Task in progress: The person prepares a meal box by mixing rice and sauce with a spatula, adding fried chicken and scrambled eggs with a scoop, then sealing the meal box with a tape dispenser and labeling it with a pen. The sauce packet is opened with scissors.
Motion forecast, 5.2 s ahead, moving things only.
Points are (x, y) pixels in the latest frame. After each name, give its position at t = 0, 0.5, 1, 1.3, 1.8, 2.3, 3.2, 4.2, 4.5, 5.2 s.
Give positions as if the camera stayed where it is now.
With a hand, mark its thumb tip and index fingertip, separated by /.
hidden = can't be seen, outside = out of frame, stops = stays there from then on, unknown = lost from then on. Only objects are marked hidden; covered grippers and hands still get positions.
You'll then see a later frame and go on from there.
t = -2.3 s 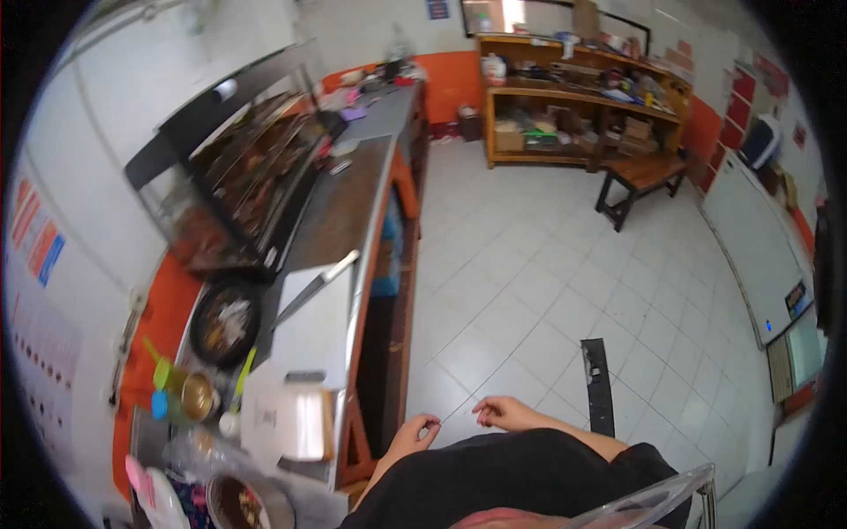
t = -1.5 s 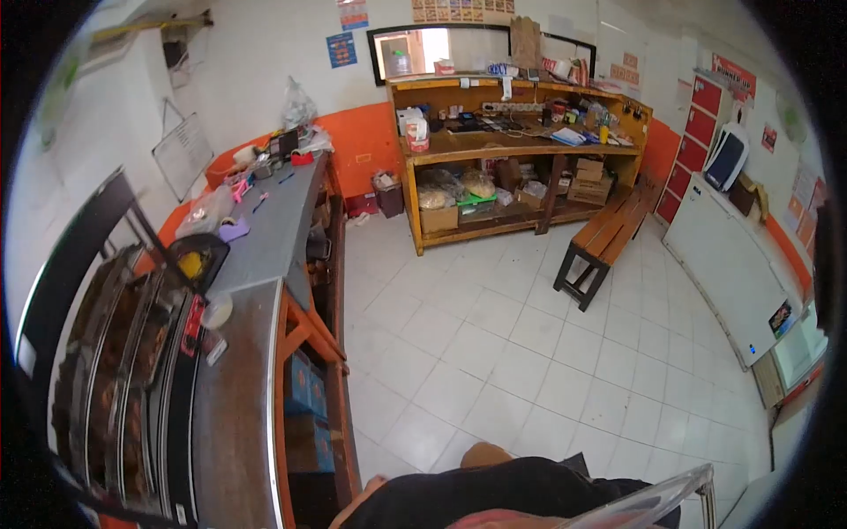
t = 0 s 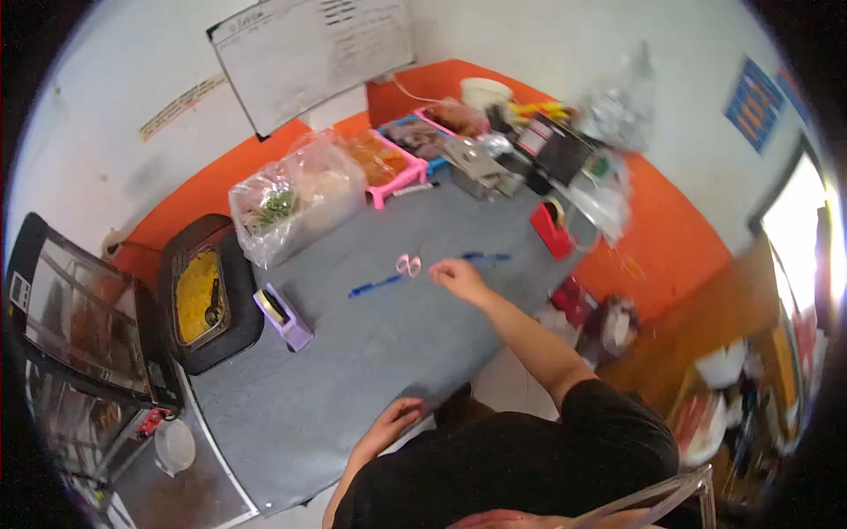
clear packet of orange sauce: hidden (385, 175) (391, 194) (397, 301) (384, 318) (445, 317) (667, 289) (552, 330) (471, 472) outside
pink-handled scissors: (410, 263) (410, 263) (410, 263) (415, 249) (457, 287) (490, 314) (671, 304) (554, 274) (496, 267) hidden
left hand: (417, 415)/(423, 405) (423, 336)/(420, 331) (415, 285)/(399, 280) (393, 295)/(386, 290) (390, 318)/(373, 309) (447, 318)/(440, 304) (665, 290)/(666, 290) (553, 330)/(538, 322) (470, 490)/(452, 471) outside
right hand: (435, 277)/(431, 276) (384, 173)/(380, 169) (392, 190)/(391, 187) (397, 259)/(394, 258) (470, 287)/(470, 280) (500, 323)/(489, 300) (668, 307)/(674, 303) (550, 282)/(547, 268) (466, 318)/(462, 304) outside

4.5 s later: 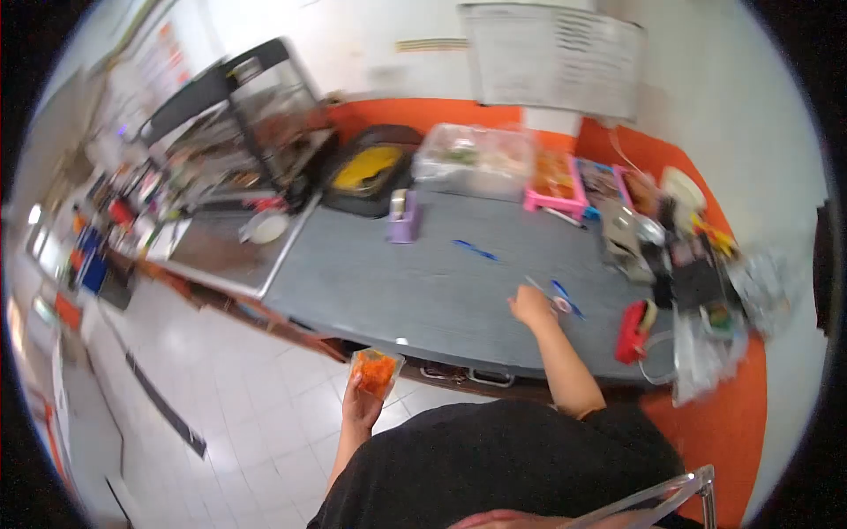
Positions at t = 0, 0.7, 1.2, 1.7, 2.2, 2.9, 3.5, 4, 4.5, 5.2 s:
clear packet of orange sauce: (376, 370) (218, 307) (155, 292) (138, 262) (125, 249) (135, 220) stops
left hand: (360, 373)/(370, 358) (218, 345)/(216, 344) (197, 397)/(198, 401) (136, 339)/(137, 341) (144, 348)/(144, 350) (125, 291)/(126, 292) (141, 284)/(142, 285) (139, 299)/(139, 300) (143, 281)/(145, 281) (143, 285)/(144, 284)
right hand: (499, 309)/(508, 301) (213, 296)/(210, 298) (149, 286)/(149, 285) (132, 261)/(134, 258) (121, 248)/(122, 246) (131, 221)/(132, 216) (140, 215)/(141, 215) (136, 216)/(137, 215) stops

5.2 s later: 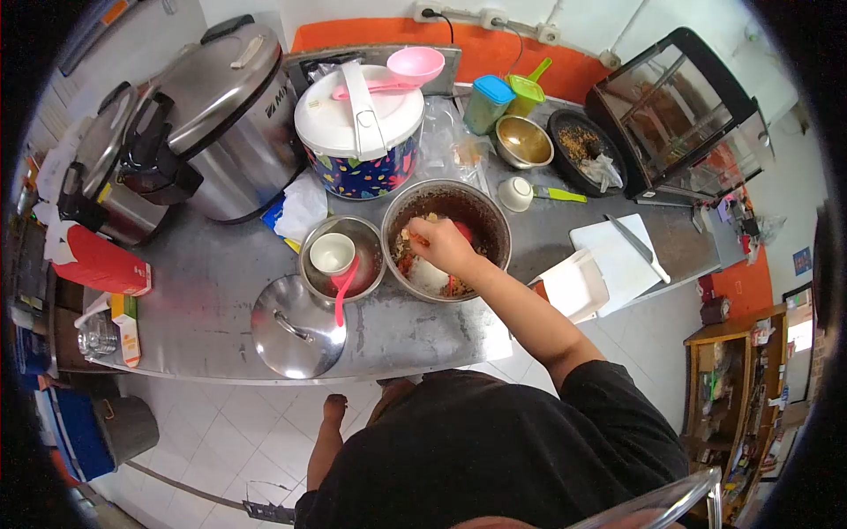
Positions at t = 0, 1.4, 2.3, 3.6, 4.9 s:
clear packet of orange sauce: (413, 241) (422, 245) (484, 154) (472, 157) (472, 157)
red plastic rice spatula: (462, 234) (462, 234) (462, 234) (451, 251) (427, 281)
metal mixing pot with rice: (446, 241) (446, 241) (446, 241) (446, 270) (439, 299)
left hand: (349, 405)/(346, 401) (359, 403)/(357, 399) (370, 369)/(369, 369) (420, 323)/(421, 328) (398, 343)/(399, 335)
right hand: (411, 241)/(417, 235) (422, 257)/(431, 238) (490, 155)/(495, 156) (467, 265)/(479, 264) (459, 286)/(457, 286)

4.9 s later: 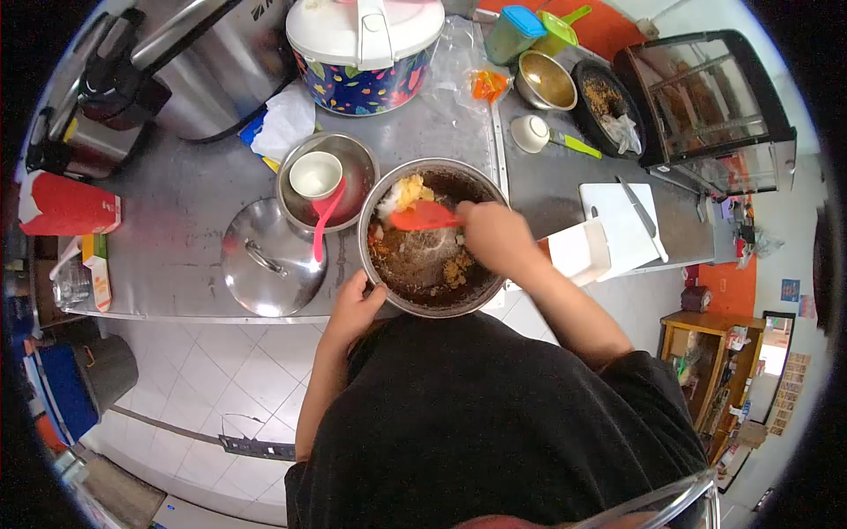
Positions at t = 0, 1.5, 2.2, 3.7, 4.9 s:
red plastic rice spatula: (426, 217) (413, 206) (428, 263) (414, 201) (414, 235)
left hand: (384, 285)/(385, 275) (395, 276)/(392, 260) (390, 275)/(396, 265) (375, 229)/(369, 244) (368, 228)/(371, 221)
right hand: (461, 227)/(459, 226) (439, 199)/(440, 197) (459, 253)/(463, 253) (454, 220)/(455, 219) (451, 239)/(450, 240)

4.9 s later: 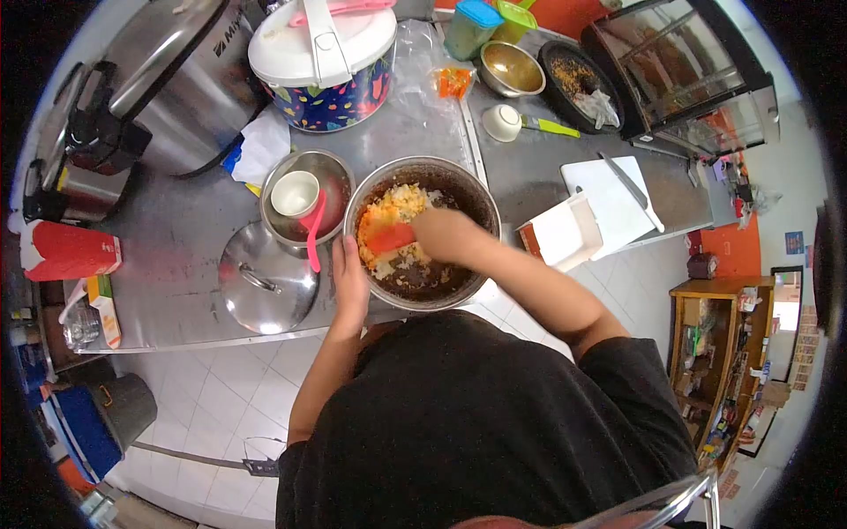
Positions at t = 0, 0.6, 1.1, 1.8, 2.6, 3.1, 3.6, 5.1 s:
red plastic rice spatula: (393, 238) (407, 263) (427, 259) (408, 214) (402, 209) (449, 196) (423, 212) (446, 203)
metal mixing pot with rice: (422, 234) (422, 234) (423, 233) (433, 224) (441, 224) (441, 227) (439, 227) (433, 230)
left hand: (347, 238)/(352, 231) (349, 237)/(353, 229) (351, 237)/(356, 235) (375, 263)/(366, 254) (371, 222)/(367, 218) (370, 223)/(371, 221) (370, 224)/(364, 217) (367, 226)/(363, 219)
right hand: (430, 237)/(430, 238) (429, 253)/(434, 248) (448, 262)/(456, 252) (438, 223)/(437, 227) (440, 218)/(443, 216) (471, 221)/(472, 221) (449, 228)/(453, 234) (466, 235)/(464, 227)

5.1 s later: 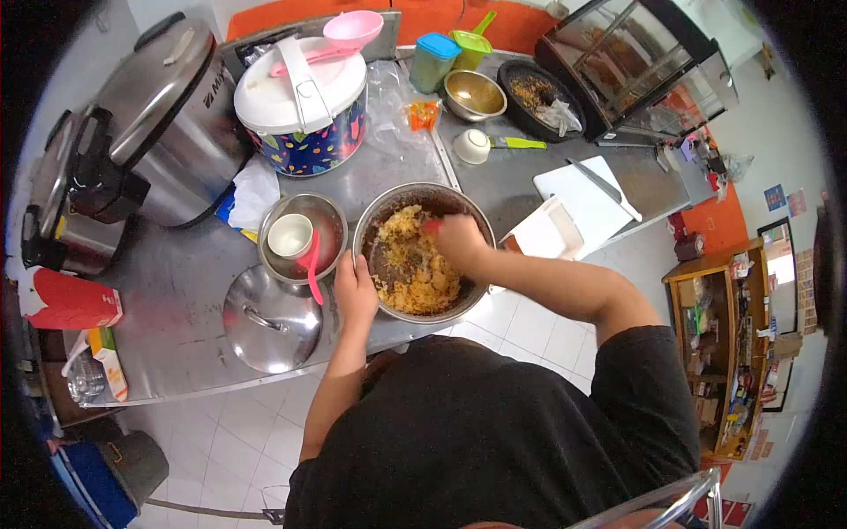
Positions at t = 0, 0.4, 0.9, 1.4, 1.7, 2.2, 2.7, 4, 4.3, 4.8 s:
red plastic rice spatula: (431, 227) (400, 265) (416, 226) (408, 299) (443, 236) (410, 221) (423, 235) (426, 274) (416, 261) (401, 242)
right hand: (454, 255)/(451, 247) (424, 267)/(428, 275) (432, 244)/(436, 245) (423, 293)/(431, 289) (459, 258)/(461, 257) (435, 241)/(436, 246) (438, 237)/(438, 238) (447, 271)/(447, 272) (462, 271)/(463, 272) (430, 254)/(432, 256)

